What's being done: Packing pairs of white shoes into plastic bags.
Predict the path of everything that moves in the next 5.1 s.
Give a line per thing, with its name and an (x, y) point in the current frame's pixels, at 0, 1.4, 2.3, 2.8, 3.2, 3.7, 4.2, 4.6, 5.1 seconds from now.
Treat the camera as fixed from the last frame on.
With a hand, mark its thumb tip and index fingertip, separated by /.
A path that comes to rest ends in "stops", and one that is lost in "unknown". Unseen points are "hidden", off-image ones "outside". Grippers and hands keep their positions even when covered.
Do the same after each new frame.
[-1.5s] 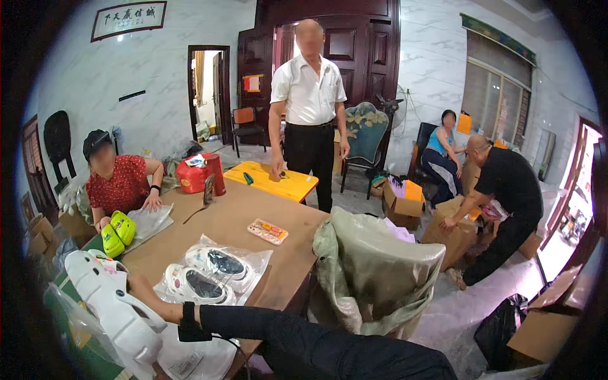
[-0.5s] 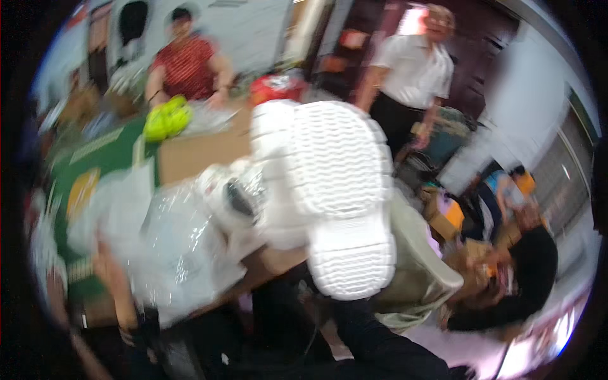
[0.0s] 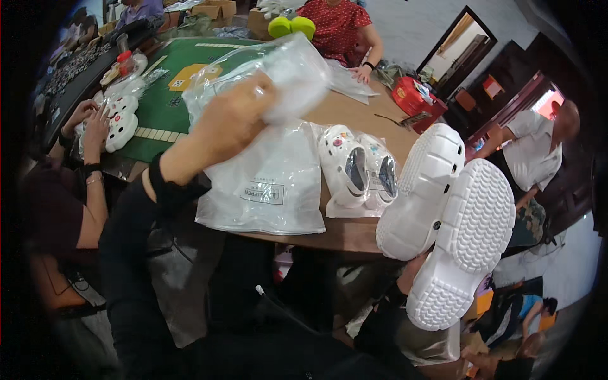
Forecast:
pair of white clogs with colorful charms: (447, 223) (418, 240) (415, 255) (410, 268) (408, 250) (328, 250) (284, 218) (293, 206) (294, 198)
clear plastic bag with printed label: (257, 84) (263, 182) (217, 92) (249, 145) (256, 140) (253, 142) (241, 139) (240, 130) (251, 130)
left hand: (274, 119)/(295, 88) (239, 135)/(228, 138) (234, 129)/(248, 123) (263, 136)/(269, 136) (287, 203)/(292, 178) (229, 178)/(246, 162) (234, 175)/(258, 149) (237, 180)/(262, 160) (240, 177)/(260, 159)
right hand: (437, 259)/(434, 268) (424, 240)/(434, 233) (462, 293)/(479, 291) (467, 294)/(486, 289) (394, 276)/(402, 258) (345, 271)/(346, 252) (304, 226)/(300, 205) (311, 213)/(306, 192) (299, 204)/(300, 196)

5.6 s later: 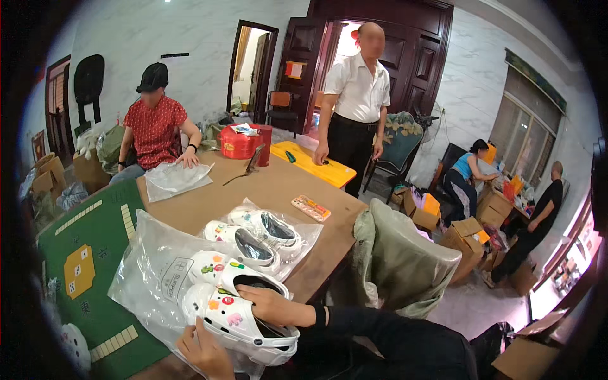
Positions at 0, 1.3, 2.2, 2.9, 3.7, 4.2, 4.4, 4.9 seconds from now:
pair of white clogs with colorful charms: (239, 304) (238, 302) (221, 306) (217, 303) (214, 307) (213, 311) (214, 308) (214, 297)
clear plastic bag with printed label: (166, 277) (174, 281) (186, 282) (176, 284) (177, 281) (177, 290) (177, 290) (188, 283)
left hand: (201, 333)/(196, 321) (209, 307)/(202, 292) (228, 341)/(209, 326) (235, 346)/(212, 337) (205, 347)/(201, 341) (199, 351)/(188, 344) (211, 349)/(201, 336) (215, 353)/(206, 347)
right hand: (253, 310)/(245, 301) (243, 308)/(239, 298) (223, 323)/(219, 313) (233, 316)/(221, 300) (234, 316)/(220, 298) (228, 310)/(222, 297) stops

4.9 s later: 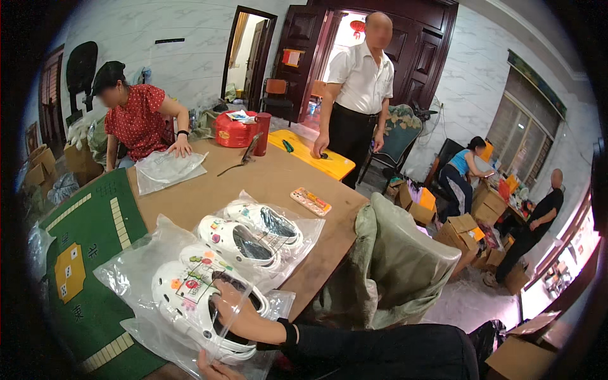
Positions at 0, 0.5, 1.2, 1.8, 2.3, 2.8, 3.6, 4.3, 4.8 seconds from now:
pair of white clogs with colorful charms: (209, 300) (198, 297) (178, 299) (184, 297) (176, 299) (173, 295) (179, 293) (173, 285) (179, 289)
clear plastic bag with printed label: (181, 285) (181, 288) (181, 302) (188, 306) (178, 301) (174, 299) (180, 301) (181, 296) (189, 302)
left hand: (213, 359)/(204, 352) (204, 354)/(203, 342) (208, 353)/(208, 347) (217, 345)/(211, 338) (216, 351)/(212, 348) (211, 344)/(207, 343) (225, 344)/(212, 335) (236, 348)/(232, 344) (237, 349)/(241, 348)
right hand: (221, 311)/(216, 297) (207, 297)/(205, 291) (215, 342)/(199, 322) (233, 313)/(219, 278) (221, 316)/(220, 289) (216, 310)/(219, 290) (227, 345)/(225, 342) (251, 347)/(232, 347) (138, 271)/(137, 267)

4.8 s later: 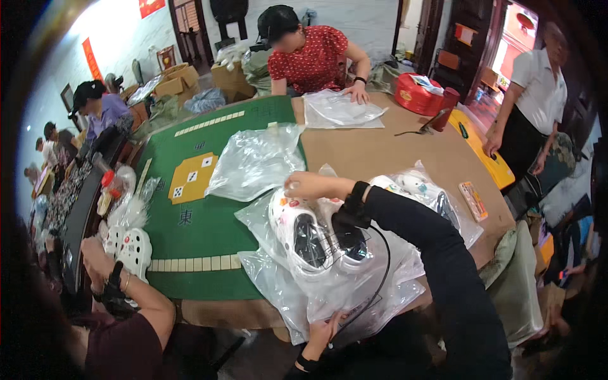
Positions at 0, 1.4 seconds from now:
crumpled clear plastic bag: (257, 161) (349, 118)
right hand: (286, 201)/(283, 195) (348, 143)/(353, 140)

